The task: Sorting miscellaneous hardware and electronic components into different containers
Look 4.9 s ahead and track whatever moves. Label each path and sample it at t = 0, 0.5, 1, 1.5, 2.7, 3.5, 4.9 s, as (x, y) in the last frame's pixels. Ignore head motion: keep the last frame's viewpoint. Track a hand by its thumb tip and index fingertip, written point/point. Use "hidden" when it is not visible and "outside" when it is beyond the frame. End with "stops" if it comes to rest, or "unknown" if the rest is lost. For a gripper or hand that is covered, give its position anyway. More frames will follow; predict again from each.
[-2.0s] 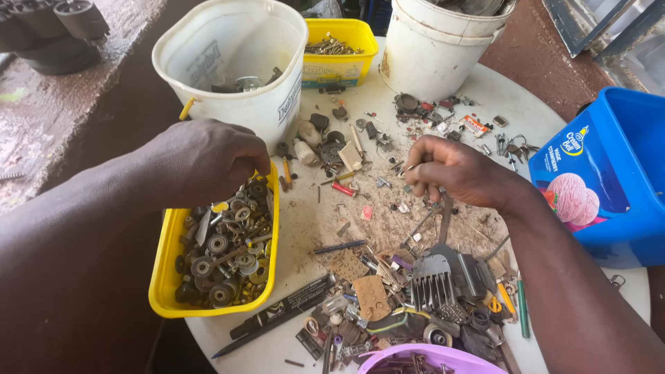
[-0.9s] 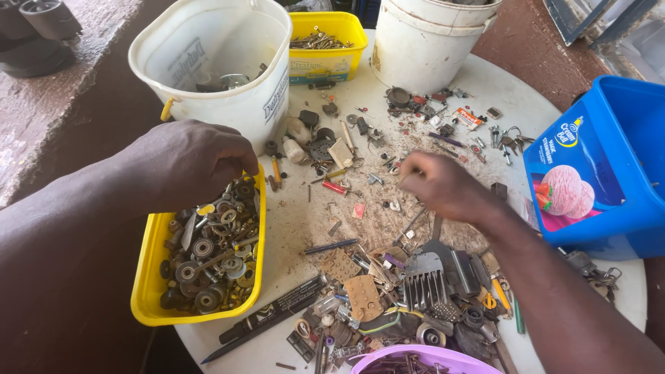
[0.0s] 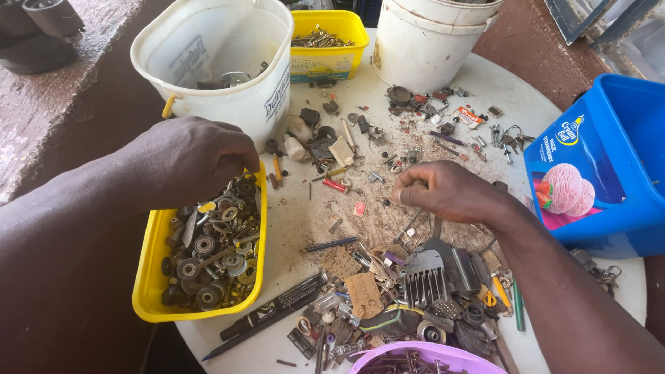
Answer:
left hand: (234, 164)/(253, 169) (235, 163)/(254, 168) (241, 164)/(247, 173) (240, 166)/(245, 175) (233, 159)/(248, 157) (215, 154)/(250, 157) (208, 152)/(243, 159)
right hand: (397, 199)/(402, 204) (398, 179)/(390, 176) (430, 145)/(423, 157) (432, 141)/(427, 140) (331, 154)/(324, 164) (448, 156)/(430, 151) (472, 194)/(456, 200)

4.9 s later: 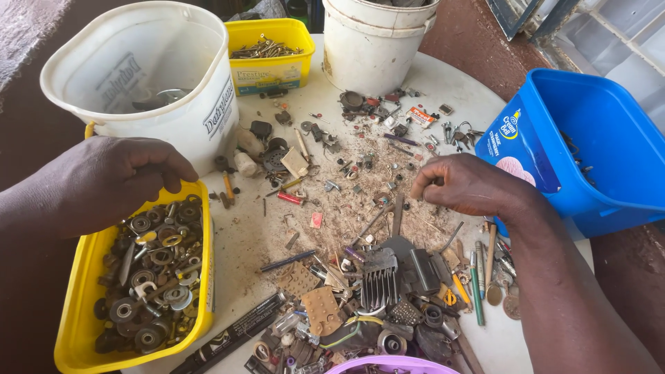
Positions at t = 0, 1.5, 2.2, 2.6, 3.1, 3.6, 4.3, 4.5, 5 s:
flat metal blade: (398, 215) (376, 193) (361, 198) (366, 199) (366, 199) (363, 202) (417, 144) (408, 151) (401, 152)
left hand: (147, 178)/(190, 181) (156, 176)/(196, 179) (160, 176)/(198, 178) (162, 174)/(198, 178) (162, 178)/(199, 179) (160, 178)/(198, 178) stops
right hand: (427, 194)/(414, 201) (405, 186)/(388, 189) (380, 218)/(366, 222) (389, 194)/(373, 174) (388, 201)/(381, 196) (392, 204)/(380, 201) (445, 155)/(433, 155) (433, 162)/(424, 161) (422, 162)/(413, 158)

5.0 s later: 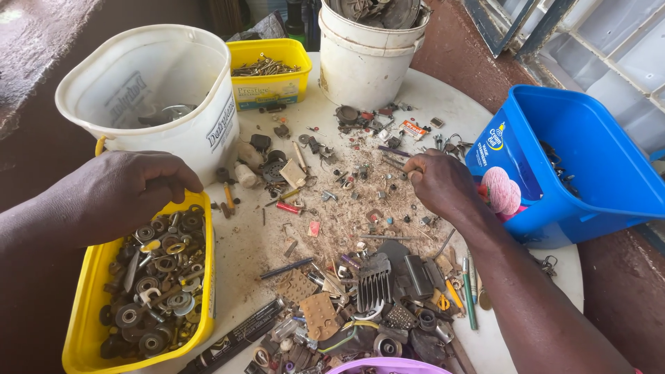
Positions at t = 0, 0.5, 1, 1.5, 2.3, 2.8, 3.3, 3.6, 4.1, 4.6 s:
flat metal blade: (394, 165) (381, 164) (385, 167) (392, 172) hidden hidden (381, 177) stops
left hand: (159, 191)/(196, 191) (178, 189)/(198, 193) (163, 183)/(199, 192) (163, 186)/(198, 192) (162, 184)/(197, 185) (165, 182)/(192, 184) (163, 180)/(195, 180) stops
right hand: (414, 174)/(406, 171) (402, 171)/(392, 170) (410, 176)/(397, 172) (416, 182)/(410, 179) (339, 208)/(340, 211) (234, 188)/(232, 198) (411, 217)/(410, 222) (380, 198)/(385, 209) (161, 256)/(165, 261) (405, 184)/(402, 174)

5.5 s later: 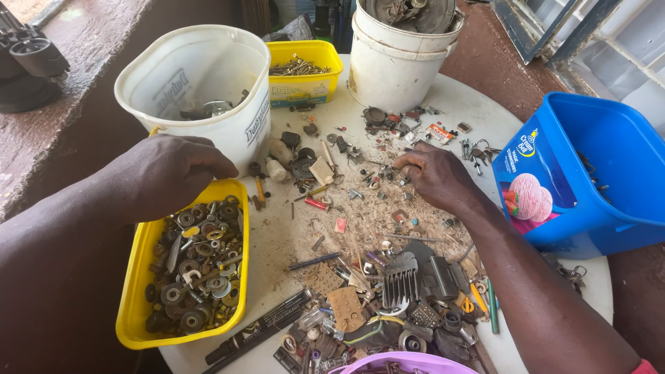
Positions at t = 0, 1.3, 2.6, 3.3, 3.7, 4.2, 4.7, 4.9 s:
right hand: (408, 167)/(396, 168) (395, 177)/(400, 182) (381, 172)/(374, 171) (365, 178)/(369, 179) (384, 154)/(373, 157) (382, 151)/(375, 154) (366, 182)/(370, 182) (370, 187)/(372, 184)

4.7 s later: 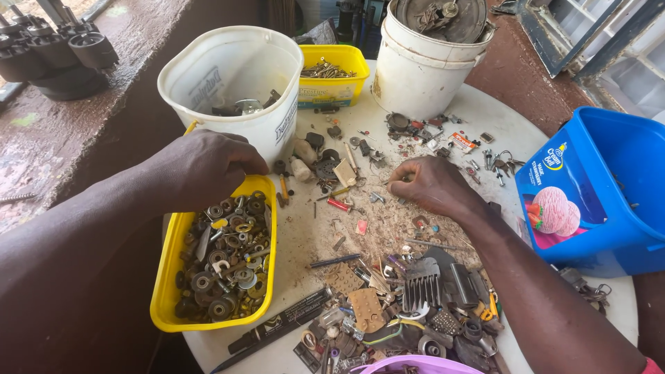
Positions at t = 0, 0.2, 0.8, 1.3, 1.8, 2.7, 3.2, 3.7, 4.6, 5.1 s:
thin yellow tube: (338, 192) (338, 192) (338, 192) (338, 192) (338, 192) (338, 200) (352, 179) (345, 187) (319, 210) (320, 203)
left hand: (240, 167)/(266, 176) (241, 168)/(264, 177) (243, 167)/(265, 174) (237, 162)/(260, 165) (230, 165)/(261, 169) (229, 166)/(261, 170) (248, 167)/(268, 173) (255, 172)/(273, 178) (301, 202)/(301, 203) (306, 196)/(309, 197)
right hand: (389, 184)/(392, 185) (391, 190)/(394, 187) (392, 172)/(386, 166) (247, 173)/(219, 175) (353, 211)/(350, 213) (353, 199)/(351, 199) (359, 182)/(341, 172) (353, 190)/(338, 183) (337, 215)/(328, 210) (331, 214)/(322, 204)

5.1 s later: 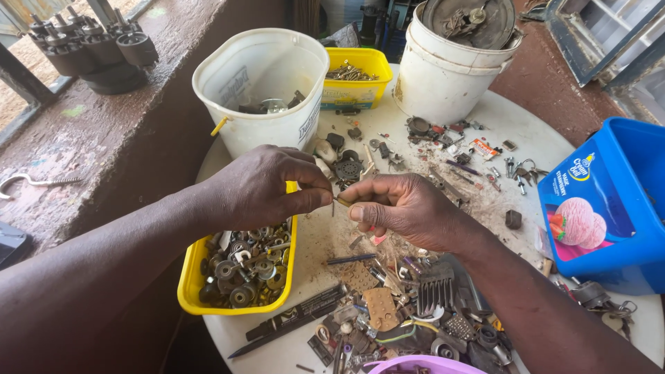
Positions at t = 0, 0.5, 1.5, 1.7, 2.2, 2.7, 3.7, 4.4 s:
flat metal blade: (445, 185) (445, 185) (445, 185) (445, 185) (445, 185) (451, 179) (464, 169) (477, 181)
thin yellow tube: (343, 203) (438, 258) (478, 329) stops
small red cylinder: (368, 226) (368, 226) (408, 238) (428, 262) stops
left hand: (332, 195)/(333, 196) (316, 197)/(322, 200) stops
right hand: (354, 213)/(344, 204) (452, 258)/(444, 260) (416, 237)/(412, 237) (432, 260)/(426, 265) (445, 196)/(438, 195) (463, 189)/(457, 186) (476, 181)/(466, 178) (492, 193)/(479, 191)

